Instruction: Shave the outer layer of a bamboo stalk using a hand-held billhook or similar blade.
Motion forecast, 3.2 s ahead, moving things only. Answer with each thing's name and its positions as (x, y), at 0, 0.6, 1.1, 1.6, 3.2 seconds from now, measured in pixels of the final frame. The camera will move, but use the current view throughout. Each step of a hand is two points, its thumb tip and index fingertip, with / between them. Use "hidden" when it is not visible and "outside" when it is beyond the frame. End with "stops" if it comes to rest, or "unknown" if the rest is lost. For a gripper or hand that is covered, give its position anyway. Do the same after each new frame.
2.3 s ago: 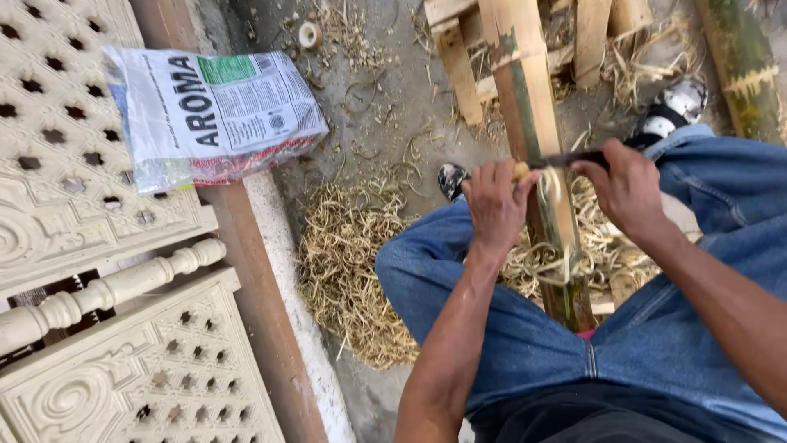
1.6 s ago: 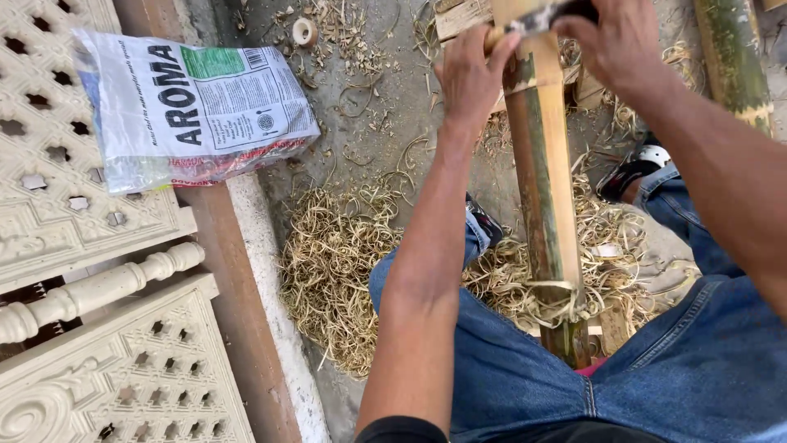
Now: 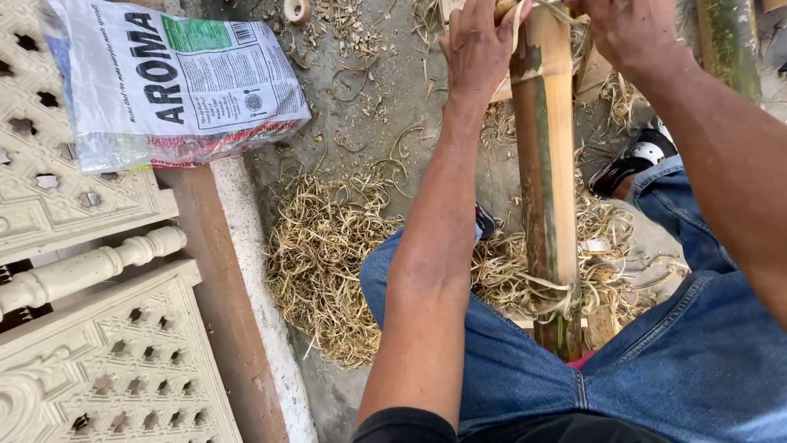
curved billhook with wooden handle: (521, 4) (559, 117) (552, 217) (510, 25) (455, 48)
left hand: (522, 17)/(500, 4) (534, 135)/(514, 127) (539, 228)/(520, 216) (516, 36)/(496, 35) (419, 104)/(414, 121)

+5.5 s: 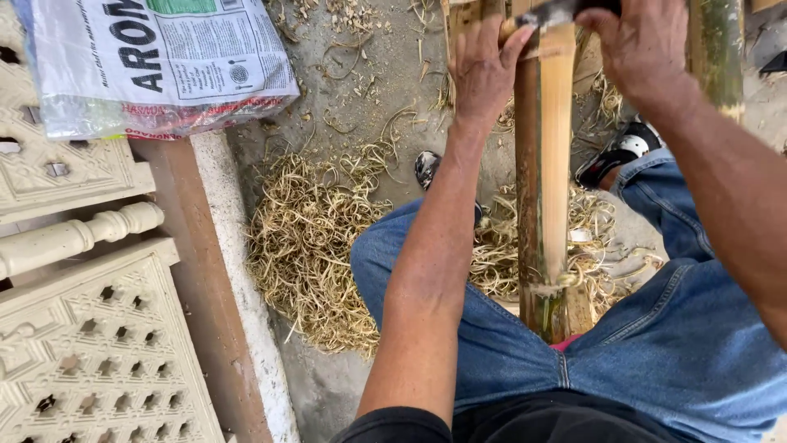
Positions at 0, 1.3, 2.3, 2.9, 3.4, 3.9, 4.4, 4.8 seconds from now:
curved billhook with wooden handle: (551, 12) hidden (547, 238) (566, 60) (567, 265) (472, 227) (410, 202) (415, 204)
left hand: (528, 39)/(504, 26) (513, 0)/outside (526, 247)/(510, 238) (540, 79)/(515, 72) (553, 278)/(533, 265) (440, 282)/(449, 282) (404, 267)/(421, 264) (407, 271)/(429, 271)
right hand: (578, 22)/(600, 9) outside (575, 248)/(598, 259) (598, 69)/(616, 69) (595, 270)/(619, 275) (596, 283)/(613, 242) (606, 251)/(619, 253) (584, 322)/(601, 286)

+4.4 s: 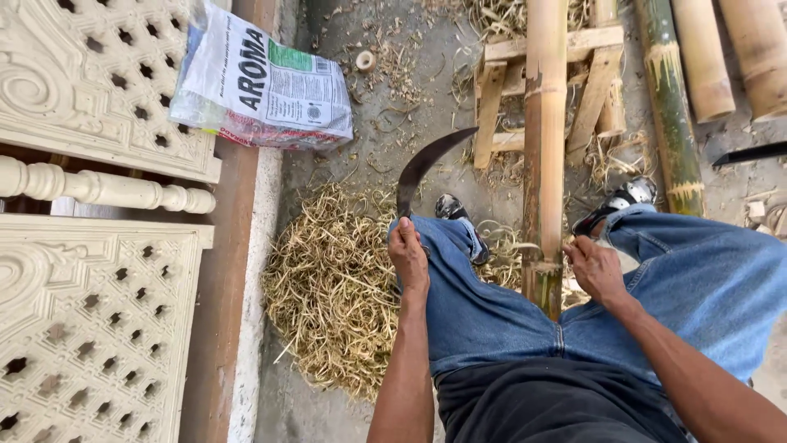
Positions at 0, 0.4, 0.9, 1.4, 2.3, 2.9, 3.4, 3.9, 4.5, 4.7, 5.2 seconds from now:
curved billhook with wooden handle: (416, 170) (419, 169) (418, 169) (412, 167) (413, 170) (436, 168) (449, 183) (510, 178) (554, 160) (549, 130) (552, 62)
partly shaved bamboo stalk: (545, 141) (545, 141) (545, 141) (545, 141) (548, 149) (555, 160) (557, 162) (540, 157) stops
left hand: (403, 220)/(416, 229) (405, 224)/(421, 234) (404, 226)/(420, 233) (401, 224)/(418, 234) (401, 222)/(416, 233) (416, 229)/(429, 244) (431, 241)/(448, 254) (486, 216)/(476, 229) (535, 169)/(515, 172) (532, 132)/(511, 138) (531, 72)/(510, 78)
right hand: (564, 247)/(575, 252) (542, 277)/(554, 245) (561, 262)/(560, 268) (657, 235)/(691, 218) (531, 265)/(535, 255) (522, 262)/(565, 255) (528, 270)/(573, 261) (650, 157)/(665, 146) (573, 161)/(585, 166) (571, 134)/(580, 138) (564, 69)/(576, 70)

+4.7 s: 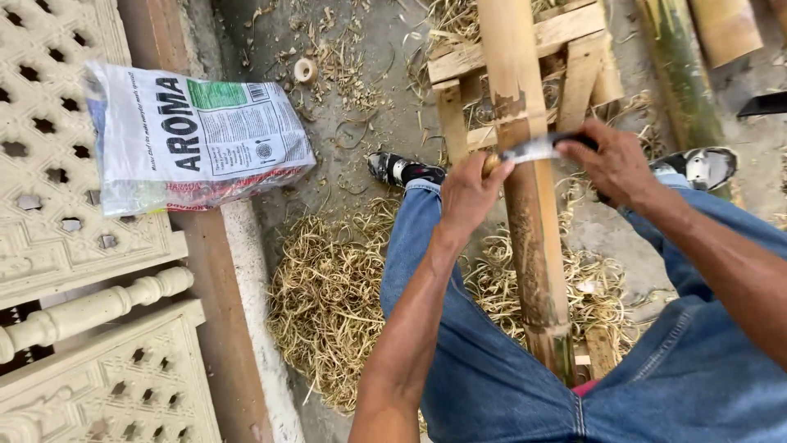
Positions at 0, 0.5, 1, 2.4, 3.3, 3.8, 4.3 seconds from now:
curved billhook with wooden handle: (532, 150) (523, 57) (526, 95) (498, 65) (541, 258) (538, 238) hidden
left hand: (512, 166)/(487, 171) (498, 79)/(474, 83) (505, 110)/(478, 111) (494, 77)/(471, 66) (526, 270)/(502, 262) (521, 251)/(504, 243) (487, 73)/(468, 63)
right hand: (561, 148)/(574, 146) (541, 66)/(557, 60) (542, 105)/(565, 105) unknown

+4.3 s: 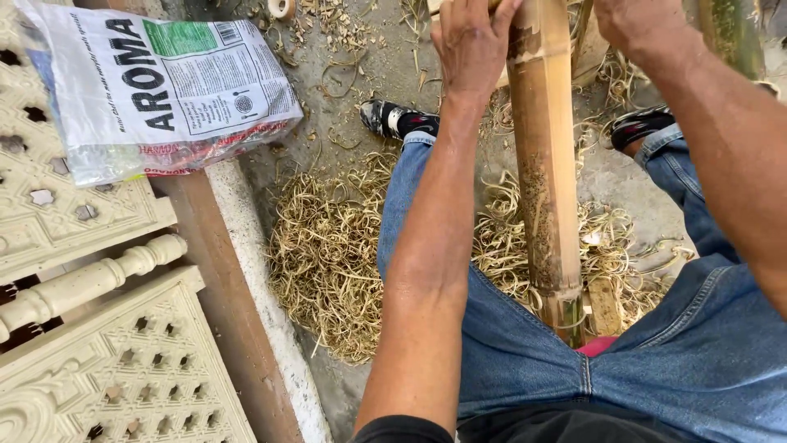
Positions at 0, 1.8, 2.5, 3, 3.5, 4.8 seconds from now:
curved billhook with wooden handle: hidden (504, 28) (561, 195) (545, 117) (508, 47) (520, 35)
left hand: outside (517, 34)/(497, 31) (545, 210)/(523, 202) (526, 138)/(510, 128) (520, 54)/(497, 53) (513, 39)/(489, 33)

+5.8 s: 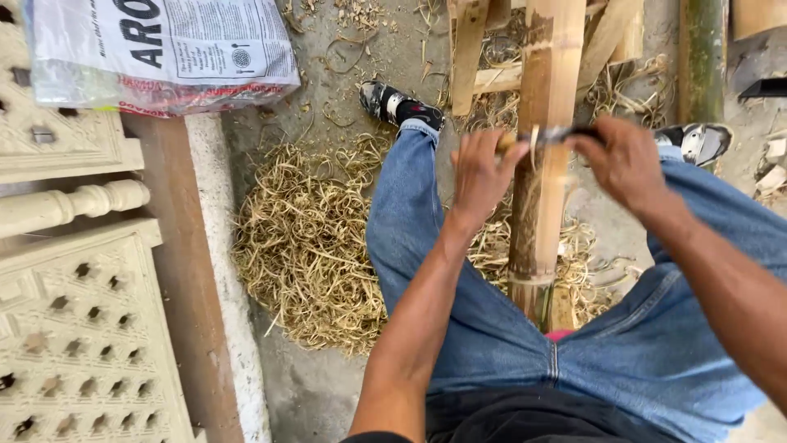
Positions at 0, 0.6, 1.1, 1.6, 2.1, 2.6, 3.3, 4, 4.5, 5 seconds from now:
curved billhook with wooden handle: (548, 135) (550, 19) (561, 45) (530, 266) (552, 7) (567, 168) (501, 184) (490, 240) (476, 220) (478, 201)
partly shaved bamboo stalk: (545, 117) (545, 117) (545, 117) (545, 117) (545, 117) (545, 117) (545, 117) (589, 130) (592, 121) (591, 112)
left hand: (527, 149)/(507, 139) (536, 30)/(513, 12) (537, 66)/(516, 62) (510, 258)/(495, 240) (545, 19)/(520, 15) (544, 181)/(522, 171) (481, 235)/(466, 240) (508, 238)/(484, 235) (492, 228)/(477, 235) (490, 218)/(474, 222)
right hand: (572, 140)/(580, 136) (585, 14)/(598, 14) (588, 58)/(616, 62) (550, 266)/(577, 273) (585, 7)/(593, 8) (588, 170)/(593, 174) (648, 218)/(659, 214) (555, 219)/(593, 204) (538, 217)/(587, 215) (542, 220)/(558, 204)

